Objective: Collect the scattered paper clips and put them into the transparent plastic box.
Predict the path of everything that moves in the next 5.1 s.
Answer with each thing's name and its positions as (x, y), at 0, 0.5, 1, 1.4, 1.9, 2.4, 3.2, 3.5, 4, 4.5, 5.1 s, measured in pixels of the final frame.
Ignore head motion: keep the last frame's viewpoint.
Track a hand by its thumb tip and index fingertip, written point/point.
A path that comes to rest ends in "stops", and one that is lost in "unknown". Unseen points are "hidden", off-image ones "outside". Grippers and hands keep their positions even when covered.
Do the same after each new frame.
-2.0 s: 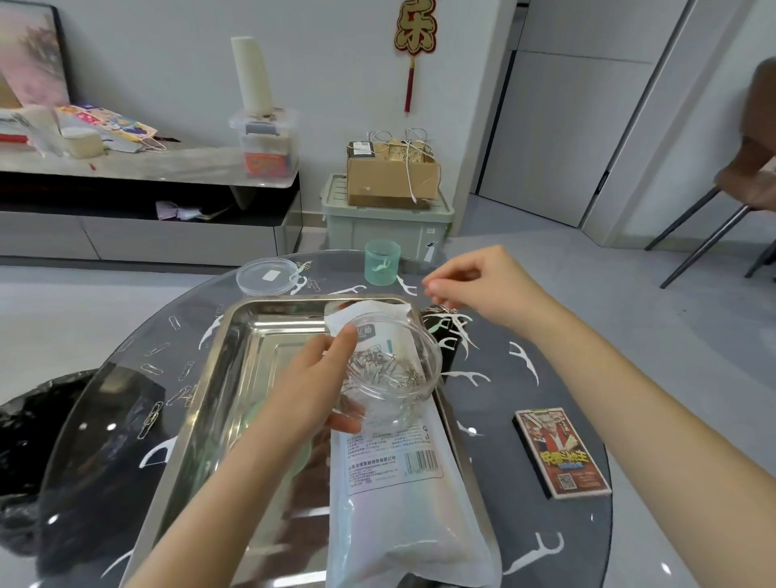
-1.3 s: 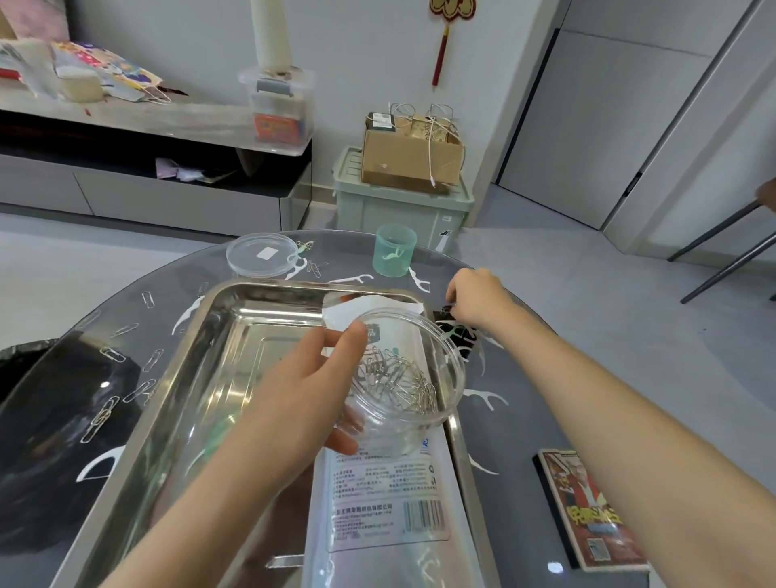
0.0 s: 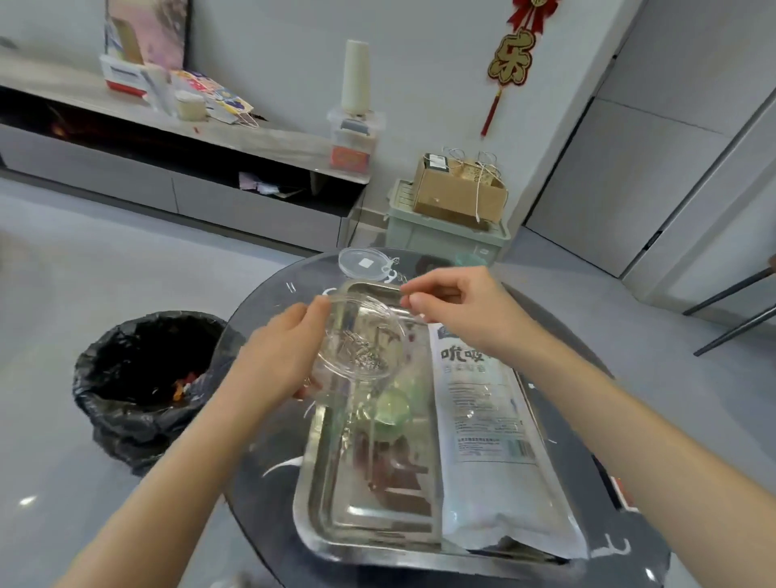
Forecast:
transparent round plastic box: (360, 344) (212, 353) (200, 359) (211, 367) (246, 368) (229, 362) (167, 362) (169, 366) (218, 374) (233, 382) (207, 399)
small bunch of paper clips: (289, 354) (292, 346) (296, 339) (296, 331) (269, 301) hidden hidden hidden hidden hidden hidden
left hand: (325, 290)/(332, 323) (166, 286)/(181, 333) (152, 296)/(169, 337) (169, 307)/(183, 343) (209, 309)/(220, 345) (185, 309)/(196, 336) (120, 317)/(124, 349) (120, 335)/(122, 353) (194, 341)/(205, 341) (209, 351)/(222, 357) (188, 363)/(203, 373)
right hand: (411, 297)/(396, 290) (256, 367)/(283, 305) (296, 349)/(293, 333) (306, 329)/(298, 331) (281, 303)/(274, 296) (292, 284)/(282, 284) (255, 300)/(268, 286) (240, 321)/(236, 296) (264, 327)/(267, 317) (258, 337)/(246, 330) (225, 343)/(207, 346)

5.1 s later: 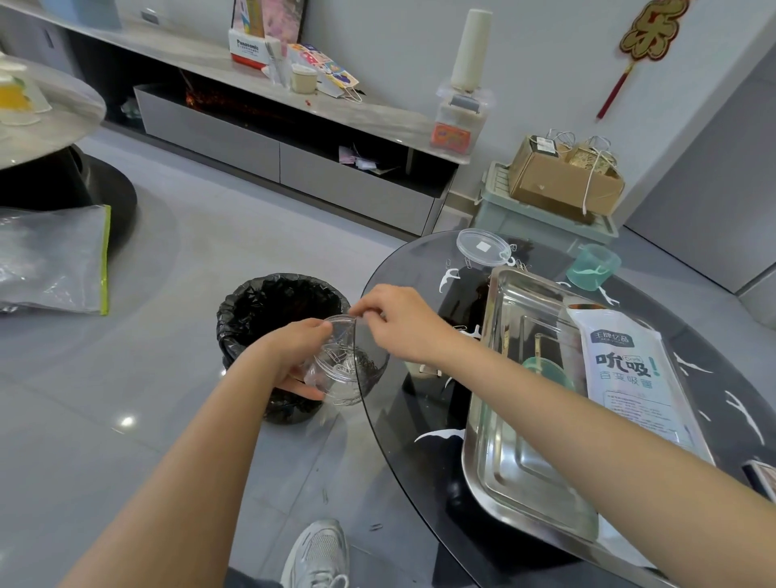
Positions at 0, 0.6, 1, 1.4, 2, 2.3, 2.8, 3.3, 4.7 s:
transparent round plastic box: (344, 359) (265, 367) (279, 413) (306, 417) (325, 423) (330, 421) (327, 423) (289, 439) (248, 529)
small bunch of paper clips: hidden hidden (440, 325) (435, 341) (437, 334) (427, 334) (395, 326) (319, 416) hidden
left hand: (332, 323)/(339, 335) (248, 325)/(252, 336) (277, 375)/(278, 384) (305, 378)/(306, 386) (324, 385)/(327, 390) (331, 382)/(332, 383) (325, 381)/(325, 388) (282, 394)/(284, 399) (246, 501)/(255, 488)
right hand: (374, 309)/(353, 309) (420, 304)/(399, 299) (455, 331)/(443, 321) (447, 341)/(445, 330) (447, 334)/(434, 321) (445, 323)/(433, 324) (402, 312)/(392, 310) (334, 385)/(315, 388) (327, 499)/(327, 489)

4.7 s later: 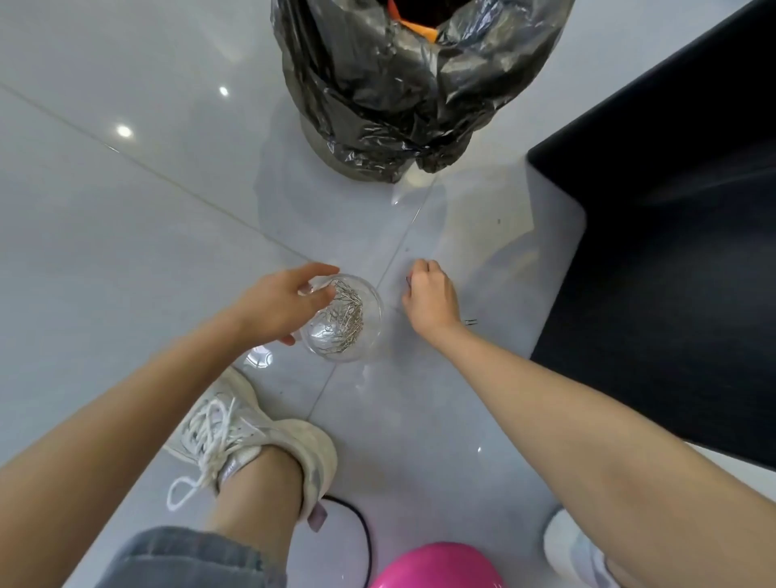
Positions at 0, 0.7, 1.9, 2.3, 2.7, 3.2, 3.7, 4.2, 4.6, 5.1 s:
transparent round plastic box: (339, 318) (371, 325) (431, 319) (712, 489) hidden hidden hidden hidden hidden hidden
left hand: (335, 285)/(341, 267) (365, 295)/(367, 280) (438, 261)/(447, 252) outside unknown
right hand: (419, 286)/(418, 274) (444, 299)/(439, 289) (493, 323)/(475, 306) unknown

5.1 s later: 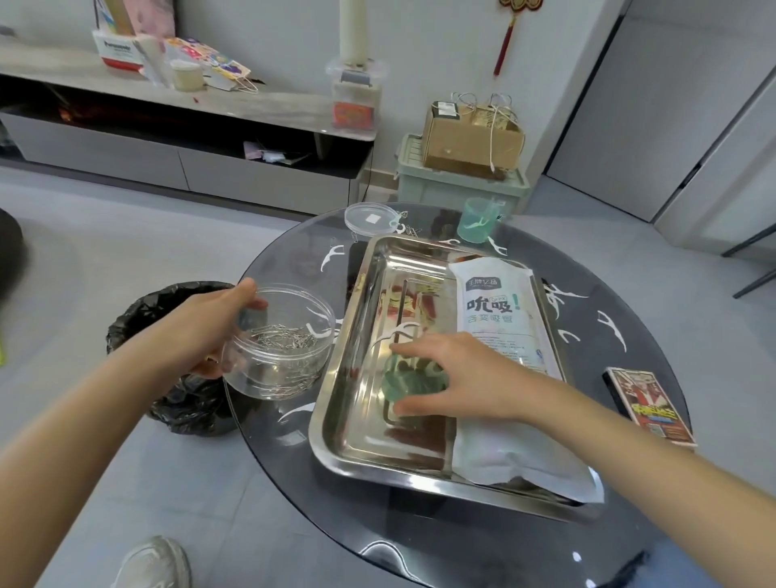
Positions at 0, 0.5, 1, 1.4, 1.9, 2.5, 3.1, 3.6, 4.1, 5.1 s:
transparent round plastic box: (276, 343) (267, 328) (291, 308) (284, 317) (338, 325) (413, 331) (405, 321) (383, 320) (395, 340) (345, 404)
stainless steel tray: (449, 361) (449, 361) (449, 361) (443, 367) (609, 398) outside (679, 370) (563, 295) (544, 301) (550, 301)
white plastic pouch: (512, 364) (512, 364) (512, 364) (501, 378) (688, 426) outside (745, 396) (603, 316) (577, 321) (576, 317)
shallow green plastic cup: (415, 379) (413, 396) (413, 396) (402, 395) (547, 413) (697, 466) (615, 374) (512, 290) (490, 289) (493, 289)
small bunch of paper clips: hidden hidden hidden hidden (459, 474) (459, 474) (459, 474) (459, 474) (459, 474) (445, 439)
left hand: (254, 270)/(275, 298) (240, 261)/(261, 290) (259, 247)/(280, 272) (243, 268)/(277, 297) (303, 272)/(331, 308) (393, 273)/(408, 303) (387, 262)/(400, 292) (364, 258)/(374, 283) (376, 279)/(387, 304) (318, 335)/(336, 358)
right hand: (387, 407)/(381, 339) (404, 304)/(411, 305) (553, 345)/(547, 333) (557, 373)/(580, 376) (740, 427)/(775, 444) outside outside (650, 339)/(665, 333) (629, 349)/(640, 349) (455, 432)/(437, 429)

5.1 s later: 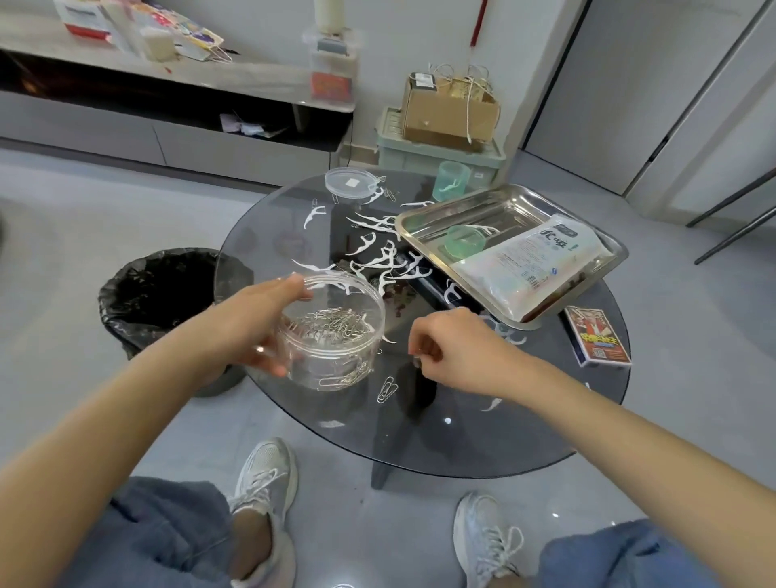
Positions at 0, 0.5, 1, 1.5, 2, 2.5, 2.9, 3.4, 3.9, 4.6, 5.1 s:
transparent round plastic box: (330, 331) (312, 345) (270, 328) (281, 344) (285, 340) (233, 337) (238, 334) (266, 332) (291, 269) (322, 215) (292, 218)
small bunch of paper clips: (418, 360) (383, 290) hidden hidden hidden hidden hidden hidden hidden hidden hidden
pair of silver paper clips: (387, 389) (387, 389) (372, 376) (377, 328) (327, 275) hidden hidden hidden hidden hidden hidden
silver paper clip: (357, 354) (357, 354) (357, 354) (357, 354) (357, 354) (338, 358) (348, 358) (341, 298) hidden hidden hidden
left hand: (303, 270)/(320, 292) (281, 279)/(301, 302) (234, 263)/(258, 286) (249, 279)/(271, 301) (247, 278)/(268, 293) (193, 278)/(223, 304) (200, 277)/(229, 303) (231, 272)/(253, 293) (253, 218)/(263, 237) (289, 176)/(299, 194) (264, 177)/(272, 199)
right hand: (427, 352)/(412, 352) (390, 294)/(373, 283) (370, 372)/(344, 356) (386, 322)/(369, 325) (335, 270)/(319, 271) (347, 350)/(333, 345) (344, 352)/(343, 347) (338, 293)/(331, 297) (407, 245)/(387, 247) (392, 325)/(382, 312) (363, 222)/(358, 224)

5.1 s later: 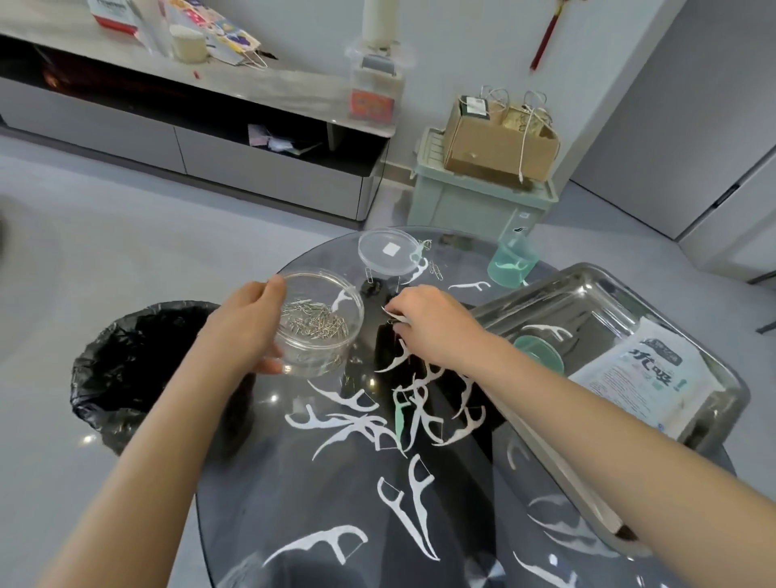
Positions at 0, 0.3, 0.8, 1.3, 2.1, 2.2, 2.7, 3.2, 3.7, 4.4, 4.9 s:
transparent round plastic box: (314, 323) (290, 315) (306, 324) (294, 304) (307, 314) (301, 314) (299, 313) (303, 319) (336, 312) (314, 274) (349, 295)
clear round plastic lid: (390, 251) (390, 251) (390, 251) (390, 251) (390, 251) (390, 251) (390, 251) (390, 251) (390, 251) (356, 254) (358, 253)
left hand: (282, 272)/(290, 291) (258, 259)/(269, 284) (269, 268)/(284, 300) (260, 251)/(270, 273) (274, 259)/(286, 290) (266, 261)/(278, 290) (264, 257)/(275, 289) (269, 261)/(281, 295) (307, 256)/(316, 283) (279, 227)/(291, 243) (317, 244)/(326, 257)
right hand: (403, 322)/(397, 318) (406, 308)/(396, 311) (335, 259)/(329, 266) (344, 270)/(361, 272) (318, 239)/(317, 239) (337, 227)/(334, 233) (357, 271)/(348, 270) (388, 287)/(389, 290) (406, 229)/(389, 231) (366, 274)/(368, 275) (427, 245)/(414, 244)

